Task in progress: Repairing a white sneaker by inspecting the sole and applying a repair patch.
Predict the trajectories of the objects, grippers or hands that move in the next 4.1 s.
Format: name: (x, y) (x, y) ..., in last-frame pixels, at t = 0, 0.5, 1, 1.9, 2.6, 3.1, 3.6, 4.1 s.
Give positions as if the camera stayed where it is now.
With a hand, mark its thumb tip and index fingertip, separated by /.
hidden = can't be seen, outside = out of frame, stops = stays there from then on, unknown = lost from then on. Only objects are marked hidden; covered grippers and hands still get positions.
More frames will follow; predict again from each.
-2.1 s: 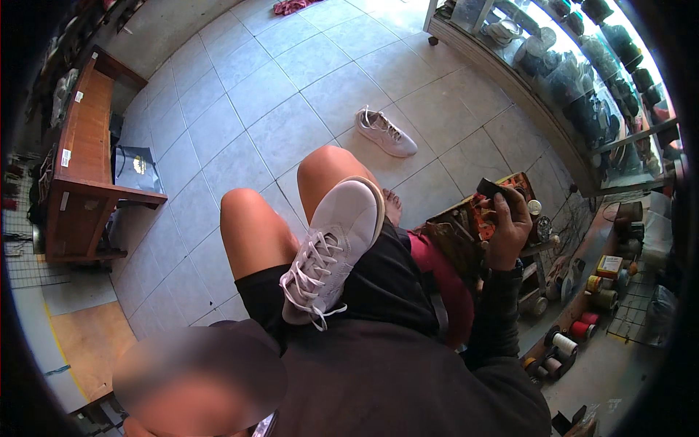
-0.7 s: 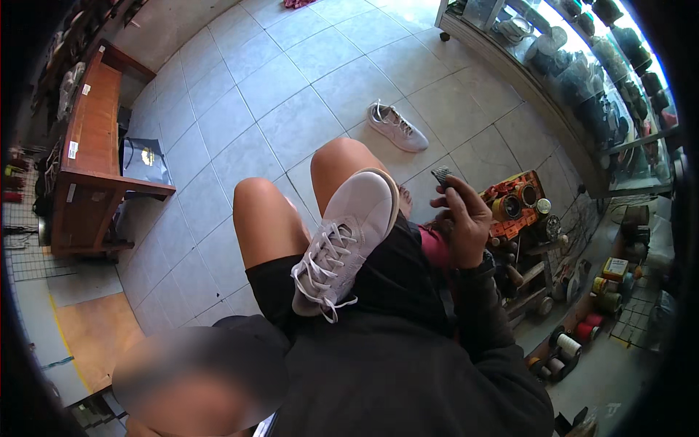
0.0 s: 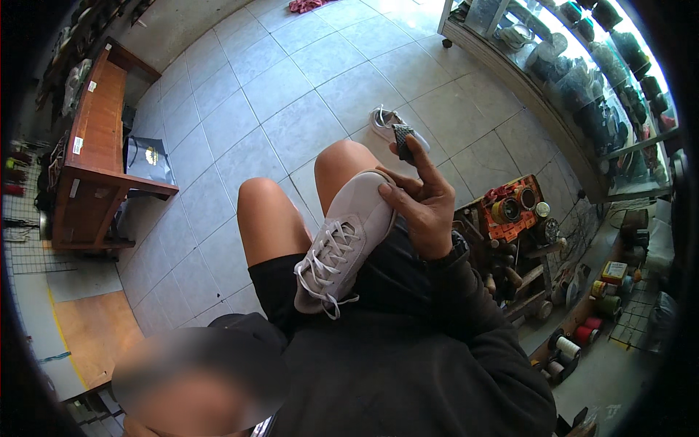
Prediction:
small black rubber piece: (403, 141) (404, 140) (407, 145) (401, 156) (405, 140) (400, 140) (404, 153) (442, 147)
silver-edged phone: (262, 427) (266, 427) (274, 425) (268, 423) (259, 412) stops
right hand: (386, 187)/(408, 138) (383, 191)/(408, 136) (385, 193)/(408, 141) (380, 207)/(400, 153) (382, 195)/(410, 138) (379, 197)/(405, 140) (378, 208)/(406, 152) (430, 181)/(449, 144)

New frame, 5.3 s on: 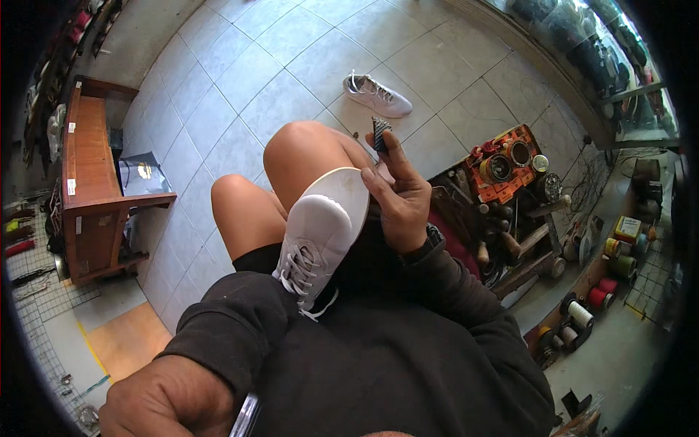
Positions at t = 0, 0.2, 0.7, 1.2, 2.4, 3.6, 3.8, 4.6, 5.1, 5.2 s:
white lace-up sneaker: (320, 235) (323, 234) (319, 238) (310, 244) (288, 264) (292, 261) stops
small black rubber piece: (381, 134) (381, 136) (375, 136) (366, 135) (340, 143) stops
silver-edged phone: (246, 416) (255, 411) (238, 412) (216, 417) (146, 425) (140, 429) (142, 431) (155, 435) outside outside
right hand: (367, 174)/(385, 131) (366, 174)/(383, 132) (363, 170)/(376, 130) (353, 184)/(375, 130) (327, 223)/(348, 137) (337, 215)/(357, 136) (337, 213)/(359, 134) unknown

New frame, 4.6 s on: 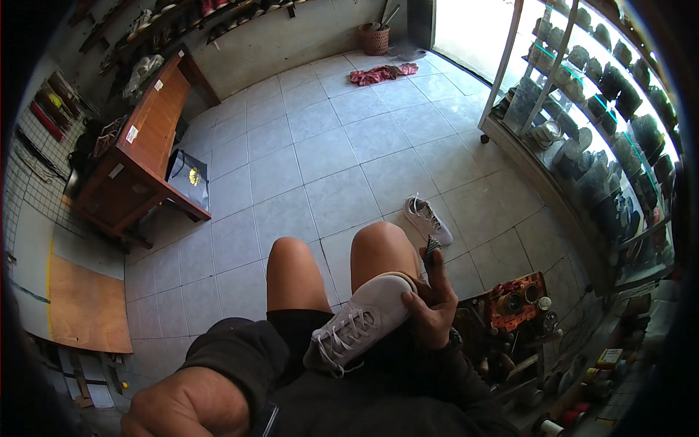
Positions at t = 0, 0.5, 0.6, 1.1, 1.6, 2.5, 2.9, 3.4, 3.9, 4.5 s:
silver-edged phone: (268, 421) (270, 430) (269, 431) outside outside outside outside stops

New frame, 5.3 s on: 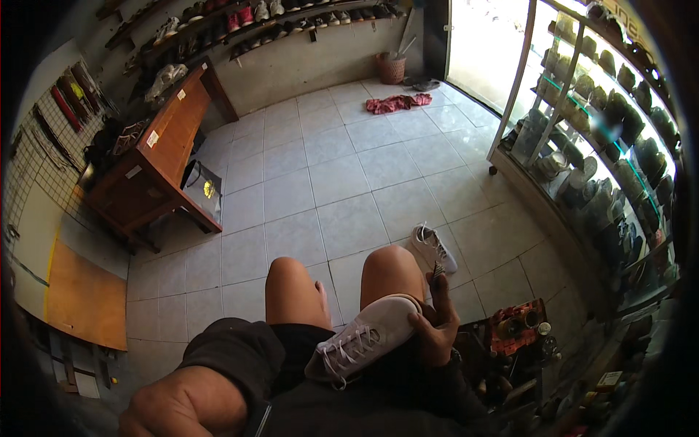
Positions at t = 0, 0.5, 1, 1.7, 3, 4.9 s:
silver-edged phone: (262, 420) (278, 406) (277, 403) (278, 392) (276, 401) (272, 406)

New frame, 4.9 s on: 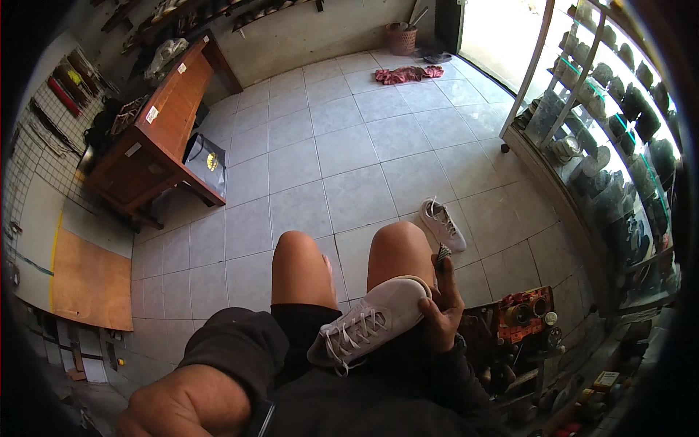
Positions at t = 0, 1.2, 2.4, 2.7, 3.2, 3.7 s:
silver-edged phone: (264, 420) (266, 417) (267, 416) (264, 415) (241, 411) (209, 403)

